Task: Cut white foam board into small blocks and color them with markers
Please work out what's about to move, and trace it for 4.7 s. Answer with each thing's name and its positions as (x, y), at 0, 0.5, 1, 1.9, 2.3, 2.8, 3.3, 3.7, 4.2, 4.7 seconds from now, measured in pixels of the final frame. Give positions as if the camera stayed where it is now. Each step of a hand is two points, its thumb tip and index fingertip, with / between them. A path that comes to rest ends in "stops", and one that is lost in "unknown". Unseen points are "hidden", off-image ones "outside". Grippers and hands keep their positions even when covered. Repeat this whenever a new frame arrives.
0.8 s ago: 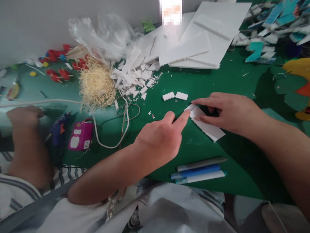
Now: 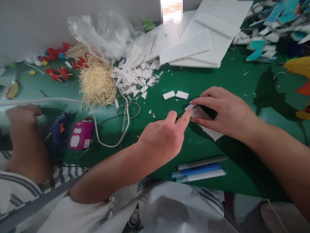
yellow utility knife: (178, 120) (179, 121) (176, 125) (175, 128) (172, 130) (165, 138) (165, 138) (165, 138) (171, 134) (172, 120)
white foam board strip: (205, 123) (205, 123) (203, 121) (203, 120) (202, 113) (202, 108) (202, 110) (212, 103) (209, 105) (208, 109)
small white foam block: hidden hidden hidden hidden hidden hidden (183, 112) (166, 99) (168, 102) (168, 102)
left hand: (173, 128)/(186, 112) (173, 130)/(186, 113) (170, 133)/(184, 116) (158, 145)/(178, 128) (171, 138)/(177, 129) (198, 105)/(184, 107) (192, 107)/(180, 112) (164, 97)/(169, 94) (166, 140)/(161, 132) (162, 130)/(167, 122)
right hand: (193, 116)/(188, 104) (192, 115)/(187, 108) (192, 115)/(188, 108) (193, 113)/(188, 107) (196, 115)/(194, 102) (198, 112)/(187, 93) (196, 112)/(186, 91) (204, 103)/(204, 82) (202, 109)/(202, 90) (203, 112)/(202, 95)

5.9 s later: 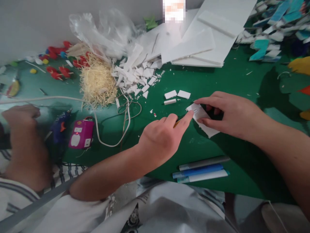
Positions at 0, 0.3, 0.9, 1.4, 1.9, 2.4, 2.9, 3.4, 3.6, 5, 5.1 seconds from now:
yellow utility knife: (178, 122) (179, 121) (185, 119) hidden hidden hidden (182, 122) (184, 120) (182, 121) (174, 122) (174, 124)
left hand: (175, 125)/(190, 113) (175, 126)/(190, 113) (176, 125)/(193, 109) (177, 125)/(190, 109) (181, 123)/(187, 116) (175, 125)/(193, 108) (175, 129)/(188, 114) (174, 127)/(190, 110) (172, 128)/(189, 111) (167, 130)/(182, 116) (166, 130)/(181, 117)

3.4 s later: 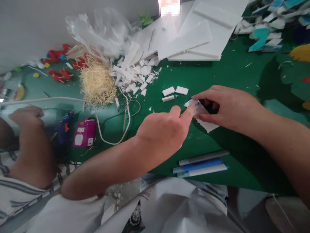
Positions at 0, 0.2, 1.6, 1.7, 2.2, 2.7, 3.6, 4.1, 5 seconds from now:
yellow utility knife: (181, 116) (179, 116) (172, 119) (172, 120) (174, 119) (171, 121) (170, 123) (175, 118) (174, 127)
white foam board strip: (202, 115) (200, 115) (200, 115) (200, 115) (200, 115) (200, 114) (199, 111) (202, 102) (202, 93)
left hand: (172, 123)/(188, 106) (170, 125)/(187, 107) (166, 127)/(180, 113) (165, 127)/(180, 114) (165, 126)/(181, 111) (163, 128)/(178, 113) (166, 128)/(178, 116) (170, 124)/(175, 110) (176, 127)/(177, 119)
right hand: (195, 114)/(189, 102) (195, 114)/(189, 102) (194, 113)/(190, 103) (194, 113)/(191, 102) (194, 113)/(191, 102) (194, 113)/(190, 102) (194, 116)/(191, 103) (197, 106)/(195, 91) (206, 103)/(199, 77)

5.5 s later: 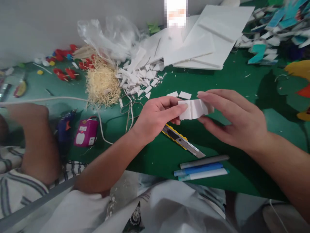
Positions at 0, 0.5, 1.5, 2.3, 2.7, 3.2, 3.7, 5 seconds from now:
yellow utility knife: (178, 138) (178, 138) (178, 138) (178, 138) (181, 140) (183, 133) (186, 120) (184, 122)
white foam board strip: (196, 109) (196, 117) (198, 126) (215, 112) (217, 112) (213, 112) (205, 119) (201, 119)
left hand: (199, 108)/(187, 110) (201, 122)/(188, 117) (193, 127)/(193, 128) (169, 105)/(175, 98) (176, 136)/(179, 134) (169, 134)/(181, 129) (170, 124)/(186, 114) (180, 129)/(194, 119)
right hand: (203, 116)/(196, 94) (201, 122)/(186, 107) (200, 124)/(195, 126) (205, 110)/(202, 111) (213, 111)/(210, 101) (210, 116)/(207, 104) (207, 121)/(197, 110) (201, 123)/(195, 109)

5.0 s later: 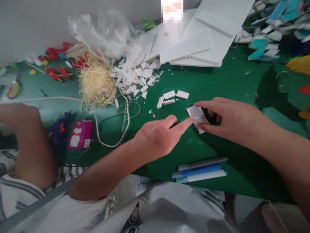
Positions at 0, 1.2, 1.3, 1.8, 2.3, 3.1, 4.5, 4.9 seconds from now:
yellow utility knife: (180, 124) (188, 126) (188, 126) (179, 126) (182, 126) (174, 130) (170, 136) (163, 146)
white foam board strip: (199, 118) (198, 118) (198, 118) (198, 118) (198, 118) (198, 118) (200, 109) (191, 111)
left hand: (176, 130)/(191, 119) (178, 132)/(192, 122) (177, 131)/(192, 121) (174, 131)/(187, 121) (173, 132)/(191, 120) (165, 136)/(185, 124) (167, 144)/(175, 135) (192, 109)/(184, 109)
right hand: (198, 123)/(192, 108) (198, 123)/(192, 108) (198, 124)/(191, 108) (197, 125)/(191, 108) (197, 124)/(192, 108) (197, 125)/(193, 109) (208, 114)/(195, 90) (203, 115)/(184, 95)

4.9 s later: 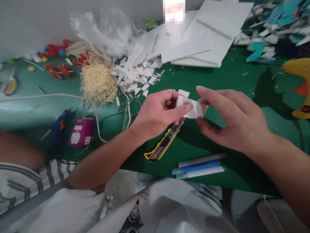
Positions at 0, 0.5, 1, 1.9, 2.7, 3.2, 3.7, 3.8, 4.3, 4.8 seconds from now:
yellow utility knife: (165, 142) (165, 142) (165, 142) (165, 142) (175, 132) (172, 115) (172, 118) (174, 119) (175, 124) (175, 124)
white foam board strip: (192, 109) (191, 116) (195, 115) (216, 99) (216, 95) stops
white foam square: hidden hidden (182, 115) (180, 114) (197, 116) (198, 116) (194, 116) stops
left hand: (193, 106)/(185, 106) (201, 119)/(186, 113) (188, 117)/(176, 117) (185, 115)/(183, 103) (173, 138)/(166, 132) (163, 122)/(170, 110) (165, 126)/(179, 112) (167, 126)/(178, 112) (172, 130)/(183, 118) (173, 129)/(184, 118)
right hand: (204, 113)/(186, 93) (199, 116)/(183, 101) (200, 117)/(188, 108) (210, 101)/(208, 88) (203, 110)/(192, 111) (200, 120)/(195, 104) (197, 121)/(191, 108) (197, 121)/(193, 110) (197, 119)/(194, 114) (196, 119)/(194, 114)

